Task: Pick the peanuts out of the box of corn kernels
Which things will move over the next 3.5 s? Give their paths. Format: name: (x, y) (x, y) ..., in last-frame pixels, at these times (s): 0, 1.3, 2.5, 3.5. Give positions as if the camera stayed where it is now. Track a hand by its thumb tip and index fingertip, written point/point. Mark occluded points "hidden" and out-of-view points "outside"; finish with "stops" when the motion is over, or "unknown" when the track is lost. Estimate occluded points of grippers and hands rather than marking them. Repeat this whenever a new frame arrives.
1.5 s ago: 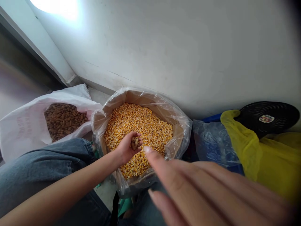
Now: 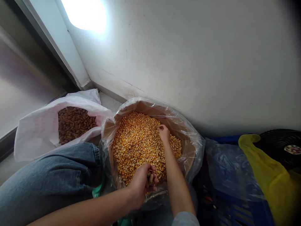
handful of peanuts in shells: (151, 179) (158, 197) (159, 204) (158, 205)
left hand: (151, 168)/(154, 170) (158, 180)/(164, 190) (160, 188)/(165, 196) (160, 189)/(164, 196)
right hand: (160, 128)/(159, 127) (117, 156)/(116, 153) (160, 144)/(158, 138) (140, 176)/(137, 172)

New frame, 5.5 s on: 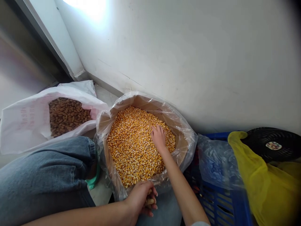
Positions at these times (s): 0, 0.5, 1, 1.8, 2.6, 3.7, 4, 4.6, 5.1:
handful of peanuts in shells: (150, 200) (152, 200) (150, 201) hidden (149, 206) (154, 207) (152, 207) (152, 206) (153, 208)
right hand: (152, 131)/(151, 126) (127, 132)/(123, 128) (117, 146)/(114, 141) (142, 130)/(141, 126) (153, 124)/(152, 119) (132, 161)/(128, 154) (131, 159)/(125, 154) (135, 154)/(130, 147) (135, 140)/(129, 139)

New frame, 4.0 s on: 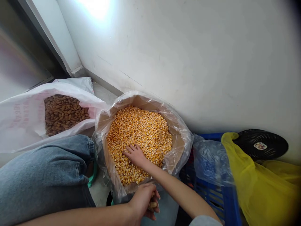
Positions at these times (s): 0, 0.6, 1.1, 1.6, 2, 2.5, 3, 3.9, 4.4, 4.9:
handful of peanuts in shells: (152, 204) (152, 203) (153, 205) (152, 206) (151, 206) (153, 206) (150, 208) (148, 203) (152, 201) (153, 214)
left hand: (155, 189)/(158, 195) (156, 188)/(159, 195) (156, 186)/(159, 196) (156, 186)/(158, 196) (154, 189)/(157, 197) (156, 188)/(158, 197) (155, 190)/(157, 200) (149, 187)/(153, 193) (156, 184)/(160, 191) (160, 198)/(164, 208)
right hand: (130, 157)/(124, 153) (134, 153)/(130, 146) (134, 140)/(128, 138) (134, 154)/(129, 147) (140, 137)/(138, 133) (137, 139)/(136, 136) (144, 143)/(142, 141) (147, 142)/(145, 142) (165, 219)/(155, 201) unknown

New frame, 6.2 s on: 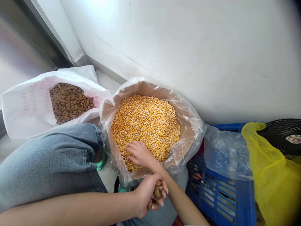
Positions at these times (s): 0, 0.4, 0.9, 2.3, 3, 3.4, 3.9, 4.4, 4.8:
handful of peanuts in shells: (156, 194) (159, 196) (156, 197) (155, 197) (154, 199) (155, 198) (156, 200) (154, 200) (152, 193)
left hand: (161, 176)/(166, 190) (163, 178)/(168, 192) (160, 179)/(165, 192) (159, 179)/(164, 193) (159, 178)/(164, 193) (160, 179)/(165, 192) (160, 182)/(166, 196) (158, 180)/(163, 194) (155, 175)/(161, 186)
right hand: (133, 154)/(130, 148) (125, 138)/(121, 137) (137, 155)/(132, 147) (159, 127)/(156, 123) (165, 122)/(161, 117) (135, 150)/(128, 143) (147, 133)/(146, 130) (141, 147)/(138, 146) (150, 146)/(147, 146)

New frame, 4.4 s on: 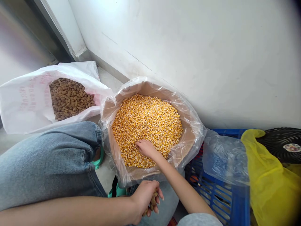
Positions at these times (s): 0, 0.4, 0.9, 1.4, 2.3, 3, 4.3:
handful of peanuts in shells: (152, 202) (151, 195) (153, 192) (153, 195) (158, 189) (155, 190) (155, 191)
left hand: (156, 182)/(161, 197) (154, 177)/(159, 188) (156, 172)/(160, 182) (158, 176)/(164, 190) (160, 169)/(169, 183) (156, 173)/(163, 182) (160, 169)/(167, 182)
right hand: (140, 147)/(137, 146) (150, 147)/(147, 146) (153, 201)/(151, 195) (165, 146)/(161, 141) (143, 131)/(138, 130) (111, 134)/(108, 131) (126, 132)/(125, 131)

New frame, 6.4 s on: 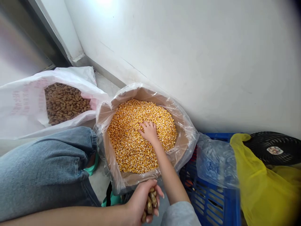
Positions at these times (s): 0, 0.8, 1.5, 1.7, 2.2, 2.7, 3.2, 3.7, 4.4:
handful of peanuts in shells: (150, 202) (148, 201) (149, 204) (150, 197) (148, 200) (152, 194) (150, 199) (151, 200) (153, 203)
left hand: (155, 179)/(161, 194) (152, 179)/(158, 194) (154, 180)/(159, 195) (155, 175)/(159, 188) (153, 177)/(159, 191) (155, 172)/(163, 184) (155, 175)/(162, 189) (155, 179)/(162, 191) (156, 179)/(165, 194)
right hand: (140, 129)/(140, 124) (157, 135)/(157, 128) (143, 123)/(140, 121) (127, 124)/(126, 119) (142, 152)/(142, 150) (114, 128)/(115, 123) (134, 163)/(133, 161) (115, 125)/(114, 120) (130, 145)/(128, 142)

